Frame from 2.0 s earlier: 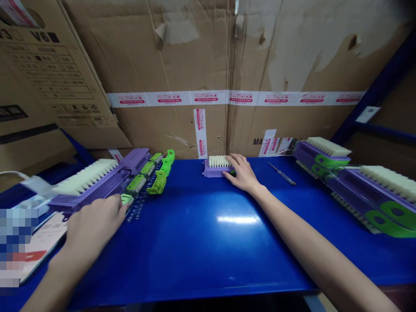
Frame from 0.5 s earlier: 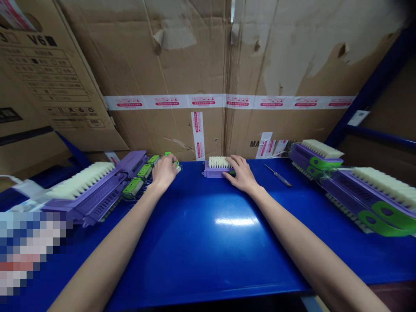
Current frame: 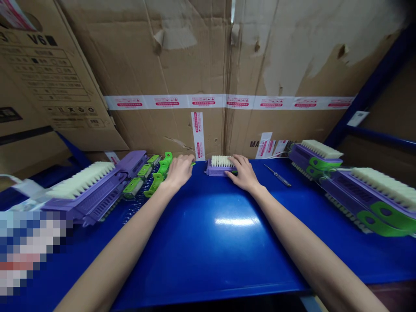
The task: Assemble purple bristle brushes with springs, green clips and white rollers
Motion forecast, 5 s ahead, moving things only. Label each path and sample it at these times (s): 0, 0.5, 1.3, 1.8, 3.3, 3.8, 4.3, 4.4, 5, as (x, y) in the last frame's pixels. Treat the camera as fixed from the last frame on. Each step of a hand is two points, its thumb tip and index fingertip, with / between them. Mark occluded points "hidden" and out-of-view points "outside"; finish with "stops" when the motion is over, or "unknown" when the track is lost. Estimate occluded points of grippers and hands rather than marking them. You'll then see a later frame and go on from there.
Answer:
purple bristle brush: (223, 166) (228, 163) (229, 163) (229, 163) (231, 159) stops
flat green clip plate: (193, 163) (204, 175) (202, 176) (202, 176) (210, 176) (215, 177) (215, 180) (213, 179) (211, 171)
metal coil spring: (129, 215) (129, 215) (123, 210) (119, 207) (236, 163) (232, 166) (231, 167) (231, 167) (227, 167)
left hand: (190, 167)/(194, 163) (202, 177)/(205, 177) (129, 209)/(129, 202) (127, 205)/(123, 205) (213, 173)/(213, 171) (223, 177)/(222, 174) (226, 176)/(222, 176) (224, 175)/(221, 175) (214, 173)/(216, 164)
right hand: (226, 171)/(227, 159) (232, 167)/(236, 155) (233, 167)/(236, 157) (233, 167)/(236, 157) (223, 165)/(230, 164) (220, 168)/(228, 167) (221, 168)/(228, 167) (222, 167)/(229, 166) (216, 171)/(223, 168)

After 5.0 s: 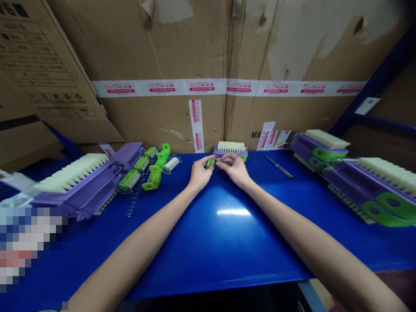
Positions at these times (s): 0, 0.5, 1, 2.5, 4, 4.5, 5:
metal coil spring: (228, 159) (226, 160) (226, 163) (226, 166) (223, 167) (227, 162) (228, 159)
left hand: (214, 165)/(216, 155) (213, 165)/(215, 154) (215, 166)/(216, 155) (216, 171)/(221, 157) (213, 174)/(218, 155) (216, 173)/(215, 155) (221, 171)/(218, 155)
right hand: (216, 163)/(223, 160) (215, 164)/(222, 161) (215, 168)/(215, 161) (217, 168)/(218, 163) (215, 168)/(212, 163) (215, 164)/(217, 160) (216, 162)/(220, 157)

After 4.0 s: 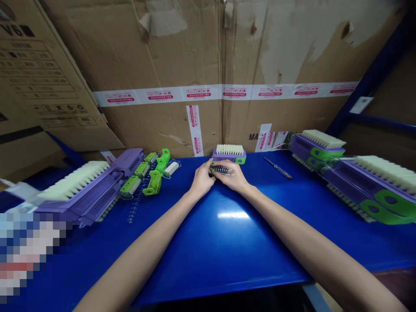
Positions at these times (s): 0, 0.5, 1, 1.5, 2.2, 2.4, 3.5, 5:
purple bristle brush: (229, 153) (229, 153) (229, 153) (229, 153) (234, 157) (234, 157) (229, 163) (225, 162)
flat green clip plate: (212, 171) (213, 168) (213, 169) (212, 164) (184, 161) (185, 161) (195, 167) (208, 165)
metal coil spring: (222, 170) (226, 165) (226, 162) (224, 159) (197, 162) (198, 161) (205, 165) hidden
left hand: (213, 177)/(216, 159) (215, 176)/(214, 158) (220, 174)/(217, 159) (214, 162)/(212, 156) (188, 159)/(183, 156) (189, 159)/(184, 157) (200, 162)/(198, 161) (211, 164)/(206, 159)
right hand: (214, 172)/(211, 166) (214, 167)/(216, 163) (214, 165)/(219, 160) (217, 161)/(220, 155) (232, 162)/(238, 153) (234, 163)/(238, 154) (228, 171)/(234, 159) (224, 171)/(223, 151)

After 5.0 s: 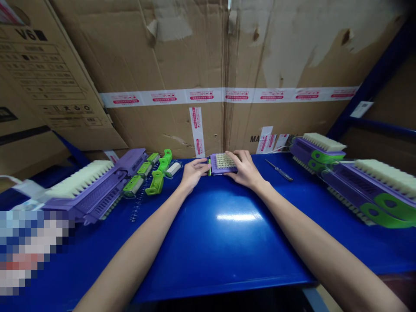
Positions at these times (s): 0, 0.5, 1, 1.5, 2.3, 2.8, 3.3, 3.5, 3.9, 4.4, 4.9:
white roller in green holder: (173, 170) (173, 170) (173, 170) (173, 170) (173, 170) (173, 170) (173, 170) (173, 170) (173, 170) (180, 167) (198, 171)
clear plastic cover: (174, 172) (174, 172) (174, 172) (174, 172) (174, 172) (174, 172) (174, 172) (174, 172) (174, 172) (182, 168) (200, 172)
left hand: (213, 165)/(207, 160) (211, 164)/(204, 159) (210, 163)/(204, 162) (212, 165)/(210, 162) (215, 167)/(213, 162) (210, 169)/(212, 165) (188, 163)/(184, 161) (172, 167)/(167, 163) (153, 164)/(152, 163) (182, 168)/(178, 165) (201, 170)/(199, 162)
right hand: (226, 172)/(225, 152) (225, 172)/(223, 153) (223, 174)/(220, 155) (224, 171)/(224, 151) (227, 169)/(227, 147) (232, 170)/(229, 148) (234, 169)/(229, 148) (234, 170)/(229, 148) stops

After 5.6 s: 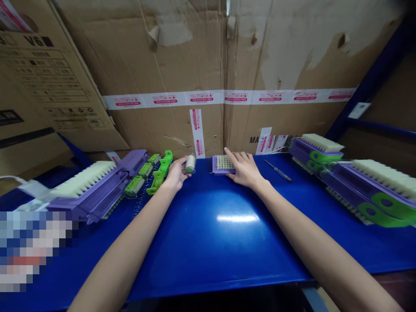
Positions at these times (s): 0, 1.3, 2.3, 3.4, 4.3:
white roller in green holder: (190, 164) hidden (191, 161) (204, 166) (204, 166)
clear plastic cover: (190, 167) hidden hidden (175, 173) (175, 173)
left hand: (188, 157)/(191, 158) (178, 163)/(176, 163) (195, 159)/(194, 155) (211, 169)/(205, 158) (201, 154)/(209, 161)

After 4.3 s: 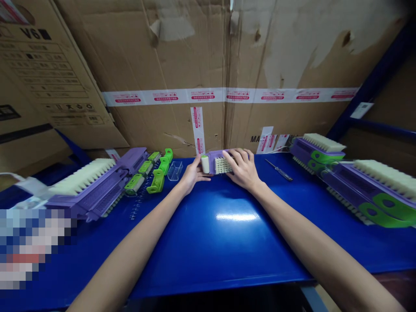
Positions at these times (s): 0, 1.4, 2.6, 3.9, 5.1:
purple bristle brush: (225, 162) (225, 164) (233, 158) (228, 162) (226, 164)
white roller in green holder: (205, 165) (206, 166) (215, 155) (209, 161) (207, 164)
clear plastic cover: (176, 172) (176, 172) hidden (199, 171) (204, 166)
left hand: (201, 153)/(210, 160) (205, 158)/(211, 165) (191, 152)/(190, 166) (204, 164)/(194, 163) (205, 172)/(207, 153)
right hand: (227, 169)/(222, 152) (226, 170)/(221, 155) (234, 164)/(233, 144) (228, 169)/(227, 149) (226, 172)/(224, 151)

